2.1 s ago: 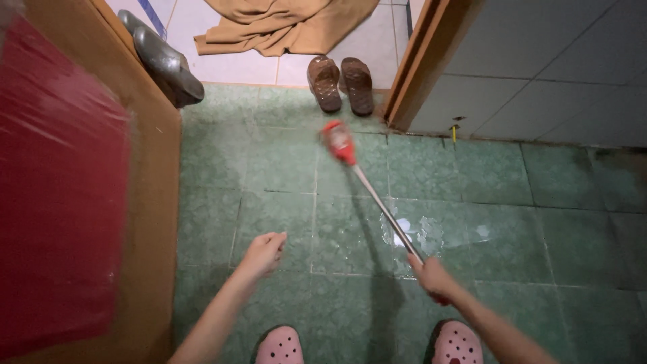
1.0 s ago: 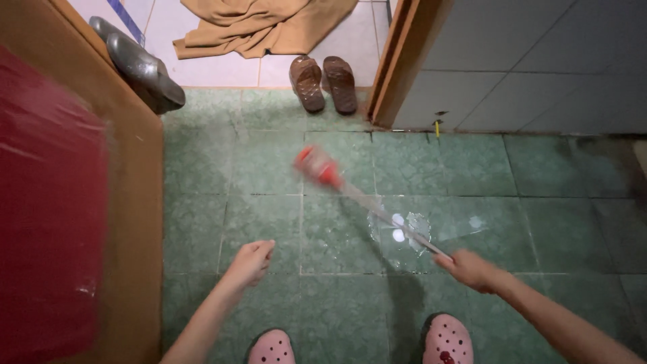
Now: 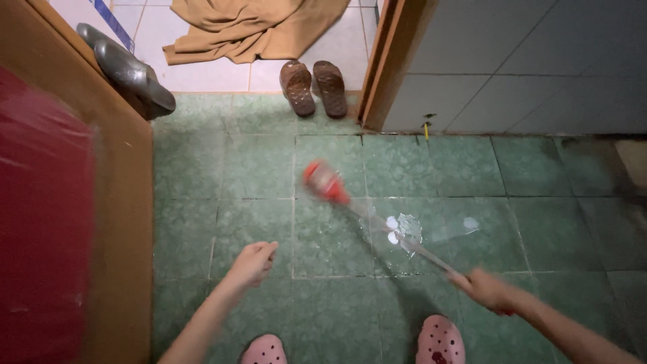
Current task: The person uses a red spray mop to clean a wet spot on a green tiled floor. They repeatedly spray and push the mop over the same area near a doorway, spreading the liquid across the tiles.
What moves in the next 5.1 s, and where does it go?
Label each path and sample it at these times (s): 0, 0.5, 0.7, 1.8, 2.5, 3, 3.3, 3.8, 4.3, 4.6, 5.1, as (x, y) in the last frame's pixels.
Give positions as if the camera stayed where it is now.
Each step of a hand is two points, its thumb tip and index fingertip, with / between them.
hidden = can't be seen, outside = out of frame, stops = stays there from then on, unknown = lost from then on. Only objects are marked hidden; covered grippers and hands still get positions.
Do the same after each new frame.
red floor brush with long metal handle: (384, 225) (394, 237) (396, 258) (518, 277) (524, 265) (525, 251) (540, 245) (584, 258) (583, 291) (532, 281) (572, 308)
left hand: (275, 242)/(270, 258) (278, 243)/(276, 258) (280, 245)/(279, 260) (412, 223)/(409, 239) (494, 209)/(487, 222) (512, 191)/(504, 203) (504, 188)/(498, 199) (478, 228)/(471, 242) (475, 233)/(471, 244) (468, 236)/(464, 247) (460, 244)/(459, 254)
right hand: (449, 276)/(468, 297) (451, 290)/(473, 308) (459, 297)/(475, 314) (527, 343)/(526, 362) (527, 318)/(518, 328) (539, 305)/(536, 326) (544, 294)/(540, 316) (589, 308)/(591, 338) (586, 340)/outside (555, 350)/outside outside

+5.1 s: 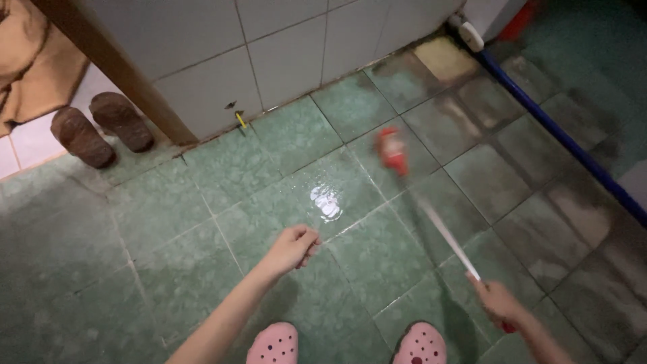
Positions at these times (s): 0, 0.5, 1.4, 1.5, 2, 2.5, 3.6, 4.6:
red floor brush with long metal handle: (439, 224) (431, 216) (365, 201) (392, 186) (390, 188) (378, 190) (344, 204) (364, 178)
left hand: (314, 235)/(317, 244) (310, 235)/(311, 246) (286, 222)/(291, 232) (285, 222)/(289, 233) (280, 226)/(284, 236) (277, 230)/(282, 239) (279, 234)/(285, 242) (304, 166)/(310, 177)
right hand: (468, 274)/(480, 296) (456, 263)/(465, 289) (411, 241)/(425, 255) (407, 228)/(411, 251) (394, 235)/(399, 255) (384, 234)/(387, 256) (385, 248)/(396, 267) (397, 225)/(408, 243)

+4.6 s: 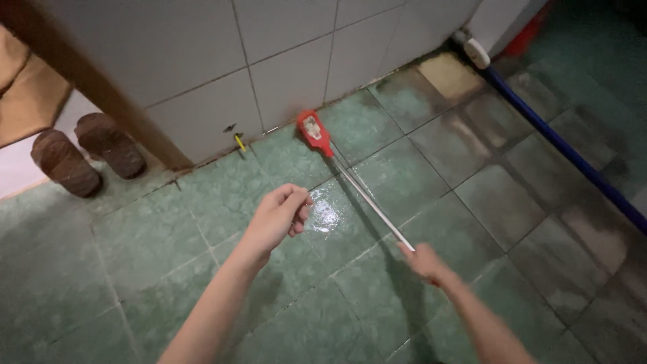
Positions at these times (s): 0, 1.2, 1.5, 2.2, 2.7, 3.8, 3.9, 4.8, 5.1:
red floor brush with long metal handle: (365, 197) (397, 199) (352, 219) (404, 197) (407, 211) (424, 219) (386, 234) (433, 254) (496, 248)
left hand: (304, 193)/(311, 205) (294, 201)/(300, 211) (299, 204)/(304, 214) (302, 215)/(306, 224) (294, 215)/(298, 223) (293, 214)/(296, 225) (294, 216)/(298, 225) (320, 232)/(321, 241) (332, 241)/(334, 251)
right hand: (399, 246)/(411, 265) (404, 248)/(407, 271) (402, 257)/(417, 273) (404, 239)/(402, 266) (419, 257)/(423, 285) (447, 267)/(462, 289) (441, 288)/(460, 305) (493, 310)/(520, 323) (519, 293)/(536, 329)

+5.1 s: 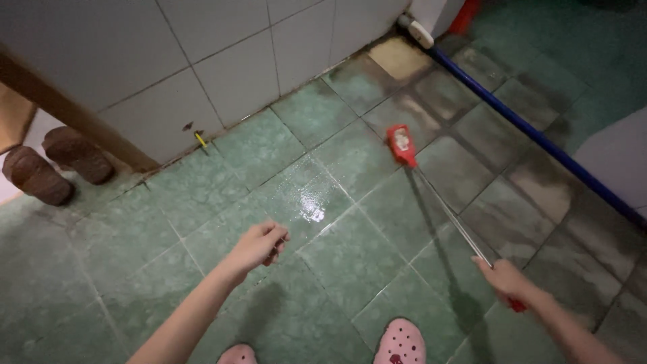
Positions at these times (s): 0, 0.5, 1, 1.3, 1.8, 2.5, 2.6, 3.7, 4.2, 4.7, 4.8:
red floor brush with long metal handle: (452, 217) (443, 216) (425, 217) (438, 234) (445, 240) (406, 226) (378, 244) (317, 233) (262, 238) (205, 271) (232, 266)
left hand: (283, 231)/(286, 241) (288, 232)/(291, 244) (283, 233)/(286, 243) (283, 232)/(286, 242) (286, 229)/(290, 241) (270, 228)/(275, 238) (269, 229)/(274, 241) (312, 272)/(311, 292) (282, 266)/(290, 272) (180, 313)/(179, 328) (192, 310)/(180, 327)
right hand: (476, 256)/(494, 287) (462, 257)/(473, 276) (443, 258)/(457, 283) (474, 276)/(502, 287) (479, 287)/(500, 303) (434, 269)/(458, 287) (439, 273)/(465, 279) (366, 270)/(391, 278) (295, 263)/(298, 277) (375, 223)/(381, 221) (371, 225)/(373, 235)

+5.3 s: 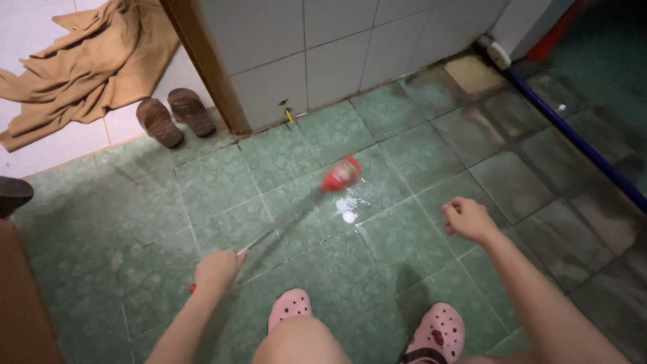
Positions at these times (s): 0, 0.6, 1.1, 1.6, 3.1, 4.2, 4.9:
red floor brush with long metal handle: (280, 224) (265, 209) (268, 208) (289, 216) (286, 219) (279, 198) (310, 227)
left hand: (242, 255)/(232, 265) (252, 244)/(245, 259) (252, 243)/(248, 257) (266, 250)/(258, 265) (248, 240)/(234, 254) (266, 229)/(264, 249) (269, 242)/(252, 253)
right hand: (446, 208)/(445, 212) (450, 207)/(451, 210) (448, 208)/(448, 212) (449, 211)/(449, 219) (459, 213)/(459, 216) (458, 217)/(458, 219) (461, 219)/(461, 223)

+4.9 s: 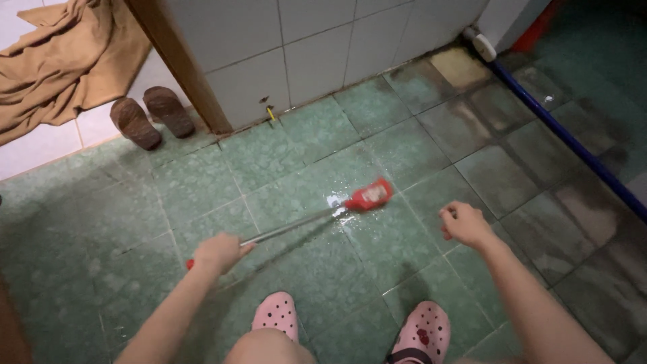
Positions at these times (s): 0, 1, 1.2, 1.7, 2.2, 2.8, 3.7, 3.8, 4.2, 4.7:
red floor brush with long metal handle: (293, 224) (247, 216) (237, 215) (247, 239) (250, 239) (221, 214) (220, 218) (204, 215) (212, 218) (232, 212)
left hand: (251, 241)/(235, 252) (217, 248)/(201, 262) (209, 255)/(198, 272) (209, 268)/(197, 289) (206, 269)/(190, 292) (193, 251)/(183, 269) (187, 250)/(168, 274) (185, 250)/(177, 268) (193, 255)/(183, 272) (227, 260)/(219, 259)

